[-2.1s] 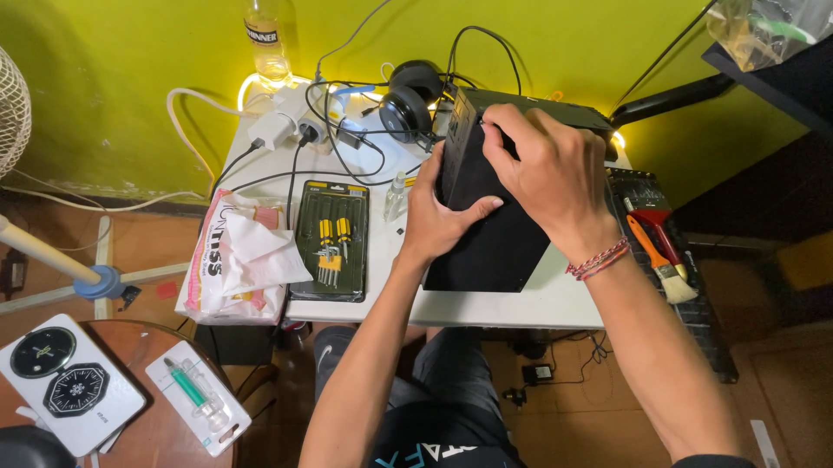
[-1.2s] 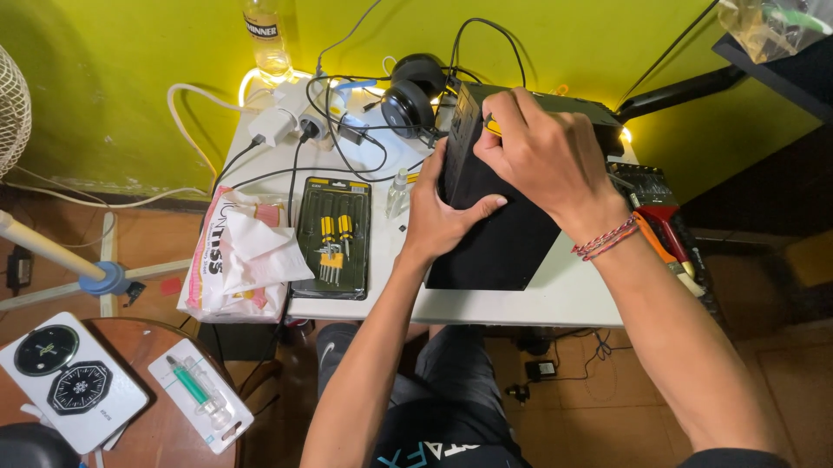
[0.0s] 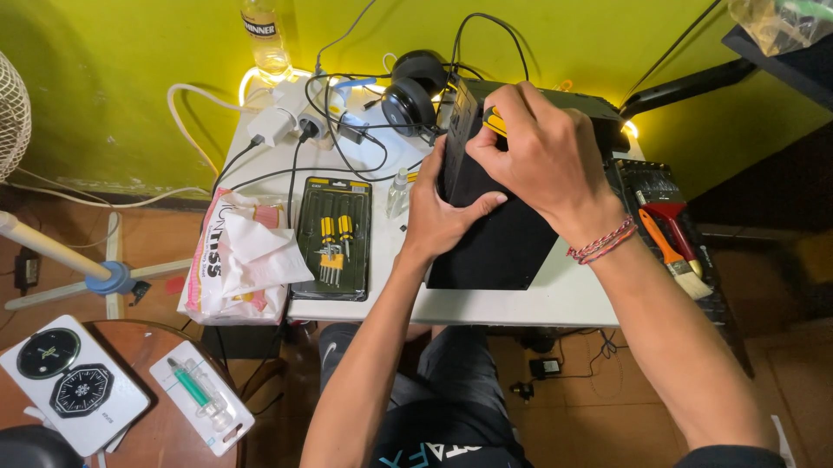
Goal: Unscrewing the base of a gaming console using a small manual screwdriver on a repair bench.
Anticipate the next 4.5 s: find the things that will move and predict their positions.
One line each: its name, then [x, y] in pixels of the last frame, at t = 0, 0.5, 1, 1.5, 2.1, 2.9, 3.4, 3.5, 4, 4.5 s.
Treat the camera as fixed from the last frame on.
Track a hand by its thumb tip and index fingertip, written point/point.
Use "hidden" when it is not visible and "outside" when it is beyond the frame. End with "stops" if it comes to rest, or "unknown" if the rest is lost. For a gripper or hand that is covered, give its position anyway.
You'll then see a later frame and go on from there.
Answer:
black gaming console: [501, 202] [504, 200] [514, 191] [518, 188] [525, 192] [499, 179] [505, 177] [506, 176] [511, 183] [514, 181]
yellow and black screwdriver: [497, 125] [510, 144] [629, 151] [663, 146] [723, 126] [585, 225] [590, 225] [605, 217] [729, 173] [684, 163]
long black screw: hidden hidden [530, 118] [570, 121] [634, 106] [576, 246] [579, 249] [564, 254] stops
left hand: [499, 195]/[441, 136] [498, 195]/[442, 137] [500, 195]/[444, 136] [502, 198]/[448, 137] [505, 211]/[452, 143] [493, 178]/[463, 135] [497, 178]/[472, 150] [497, 178]/[472, 150] [500, 181]/[453, 129] [503, 179]/[460, 126]
right hand: [503, 118]/[503, 118] [495, 114]/[491, 122] [564, 117]/[580, 119] [604, 112]/[611, 119] [669, 94]/[679, 101] [569, 230]/[565, 226] [572, 228]/[572, 231] [589, 213]/[594, 228] [765, 199]/[751, 171] [695, 190]/[701, 163]

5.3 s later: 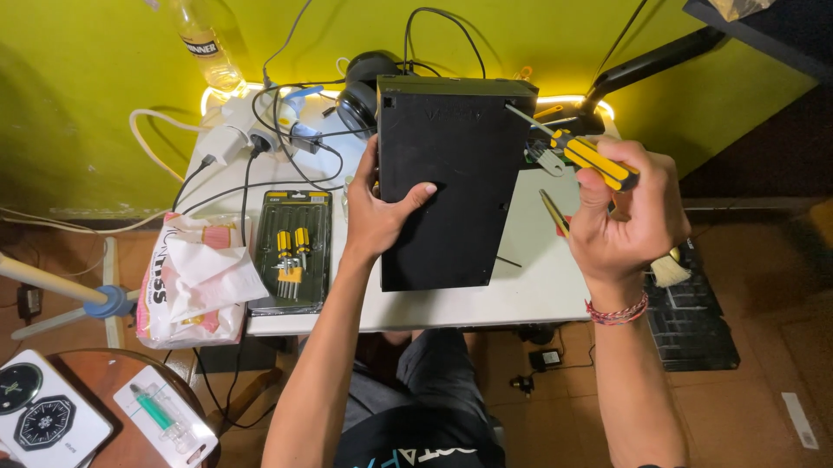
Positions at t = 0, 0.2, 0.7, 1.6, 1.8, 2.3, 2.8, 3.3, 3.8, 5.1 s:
yellow and black screwdriver: [583, 153] [590, 153] [577, 134] [553, 124] [552, 123] [546, 129] [545, 119] [525, 117] [520, 107] [501, 100]
left hand: [436, 185]/[379, 131] [431, 186]/[388, 133] [429, 180]/[385, 131] [422, 174]/[378, 134] [420, 183]/[385, 139] stops
right hand: [584, 176]/[607, 149] [602, 172]/[618, 146] [566, 132]/[596, 135] [532, 121]/[567, 118] [533, 119]/[586, 152] [516, 140]/[581, 151] [558, 108]/[555, 124] [528, 117]/[528, 166] [511, 118]/[559, 138] [553, 118]/[499, 124]

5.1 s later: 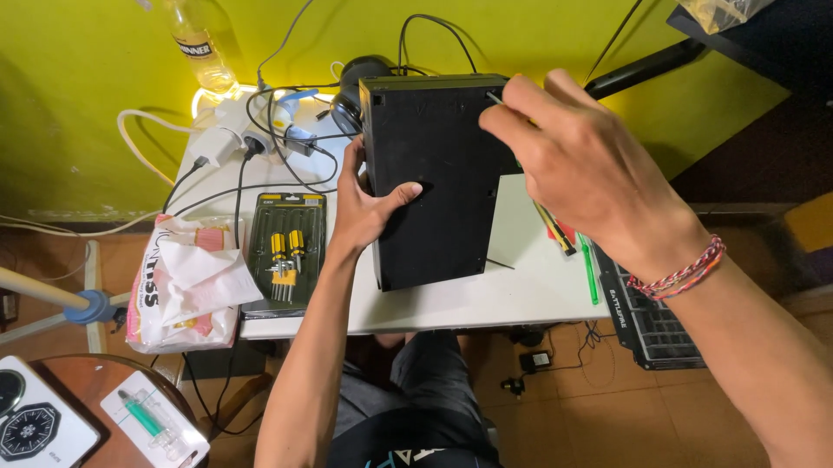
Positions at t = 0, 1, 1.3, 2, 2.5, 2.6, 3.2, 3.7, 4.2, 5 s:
yellow and black screwdriver: [501, 103] [517, 101] [545, 112] [556, 110] [556, 107] [547, 112] [544, 111] [591, 100] [601, 101] [488, 108]
right hand: [551, 121]/[499, 126] [527, 92]/[537, 99] [519, 128]/[503, 121] [501, 149]/[520, 97] [557, 120]/[516, 111] [510, 122]/[543, 82] [512, 114]/[563, 112] [589, 99]/[595, 98] [590, 91]/[600, 80] [477, 110]/[500, 99]

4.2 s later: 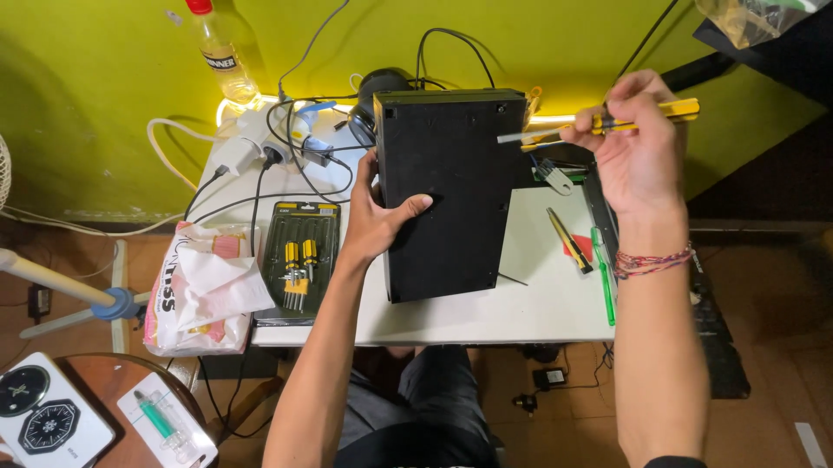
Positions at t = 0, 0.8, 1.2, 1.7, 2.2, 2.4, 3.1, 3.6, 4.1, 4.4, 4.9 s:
yellow and black screwdriver: [618, 121] [502, 125] [502, 123] [498, 117] [524, 108] [510, 125] [532, 117] [573, 145] [562, 228] [536, 235] [518, 265]
long black screw: hidden hidden hidden hidden hidden hidden hidden [512, 122] [557, 253] [542, 262] [560, 259]
right hand: [607, 111]/[618, 100] [492, 126]/[514, 116] [491, 127]/[507, 112] [490, 124]/[509, 108] [506, 104]/[525, 134] [506, 122]/[503, 123] [498, 105]/[519, 132] [532, 124]/[538, 134] [547, 238]/[557, 250] [542, 249]/[541, 252] [519, 276]/[520, 276]

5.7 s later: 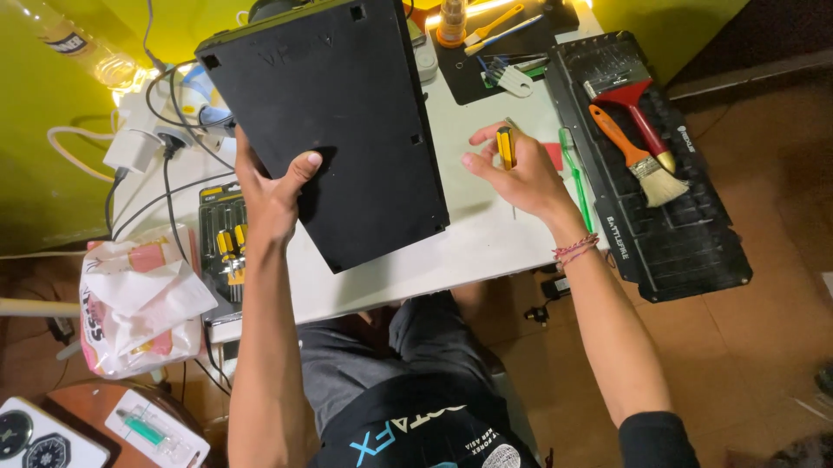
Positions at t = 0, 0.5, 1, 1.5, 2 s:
black gaming console: [341, 134] [348, 147] [375, 177] [401, 220] [404, 216]
yellow and black screwdriver: [506, 151] [456, 170] [474, 189] [478, 211] [477, 201]
left hand: [319, 156]/[271, 114] [334, 176]/[248, 108] [343, 180]/[286, 141] [374, 190]/[350, 197] [358, 188]/[352, 211]
right hand: [468, 162]/[475, 144] [408, 207]/[417, 135] [419, 223]/[432, 173] [439, 220]/[486, 241] [440, 204]/[477, 231]

